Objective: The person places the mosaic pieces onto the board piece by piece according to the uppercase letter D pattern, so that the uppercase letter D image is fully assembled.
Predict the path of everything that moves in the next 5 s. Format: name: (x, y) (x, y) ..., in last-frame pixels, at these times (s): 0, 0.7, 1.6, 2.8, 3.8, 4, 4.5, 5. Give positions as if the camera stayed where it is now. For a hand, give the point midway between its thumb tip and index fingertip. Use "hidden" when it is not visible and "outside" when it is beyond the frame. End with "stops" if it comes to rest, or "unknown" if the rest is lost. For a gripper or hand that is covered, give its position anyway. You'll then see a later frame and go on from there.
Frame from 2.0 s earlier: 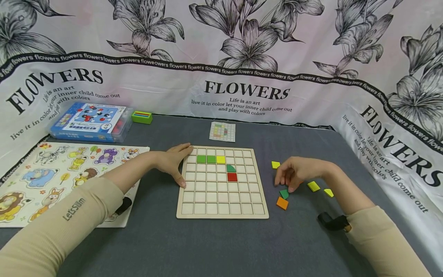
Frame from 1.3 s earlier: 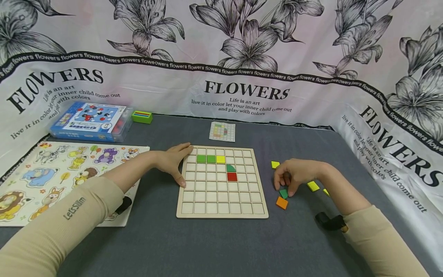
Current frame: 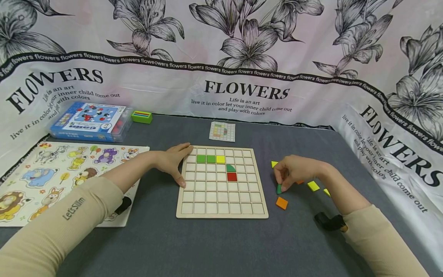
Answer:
green quarter-circle tile: (279, 189) (257, 174) (234, 183) (232, 186) stops
right hand: (283, 187) (261, 174) (235, 181) (233, 183) (233, 183) (235, 175) (275, 155) (320, 169)

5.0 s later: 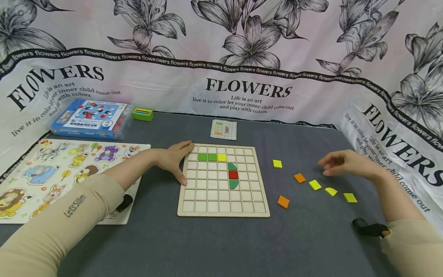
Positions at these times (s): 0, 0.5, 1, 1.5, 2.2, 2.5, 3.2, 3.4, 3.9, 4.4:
yellow quarter-circle tile: (332, 192) (332, 192) (330, 191) (330, 189) (307, 168) (291, 164) (251, 168) (242, 173) (225, 185) (223, 193)
right hand: (322, 169) (331, 186) (332, 190) (334, 188) (307, 167) (292, 165) (253, 168) (244, 171) (229, 185) (227, 192)

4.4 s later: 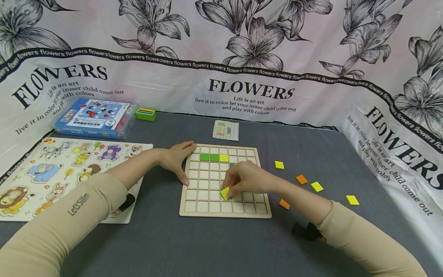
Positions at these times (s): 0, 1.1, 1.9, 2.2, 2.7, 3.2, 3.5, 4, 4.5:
right hand: (229, 193) (231, 196) (260, 166) (278, 160) (296, 160) (299, 172) (301, 177) stops

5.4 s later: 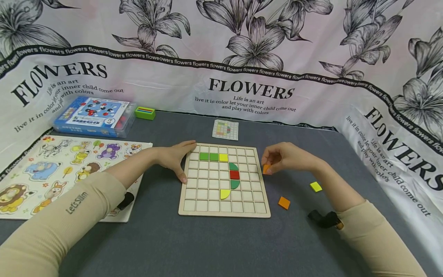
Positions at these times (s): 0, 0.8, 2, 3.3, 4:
orange square tile: (266, 168) (225, 179) (215, 194) stops
right hand: (268, 169) (228, 178) (216, 192) (266, 176) (286, 196)

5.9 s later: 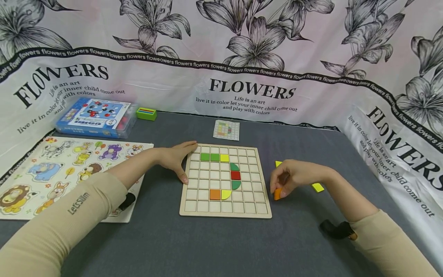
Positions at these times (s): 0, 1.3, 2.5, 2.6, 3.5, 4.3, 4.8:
orange square tile: (278, 194) (209, 188) (204, 194) stops
right hand: (279, 194) (211, 186) (206, 191) (206, 192) (240, 150) (271, 148) (278, 159)

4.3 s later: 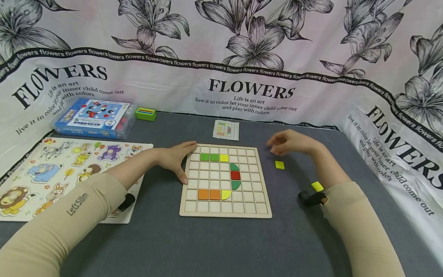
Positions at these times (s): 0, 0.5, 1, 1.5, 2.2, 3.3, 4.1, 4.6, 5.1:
yellow square tile: (280, 165) (280, 165) (280, 164) (279, 165) (273, 160) (216, 168) (203, 183) stops
right hand: (271, 148) (278, 158) (280, 164) (281, 165) (274, 159) (219, 168) (206, 180) (206, 181) (223, 163)

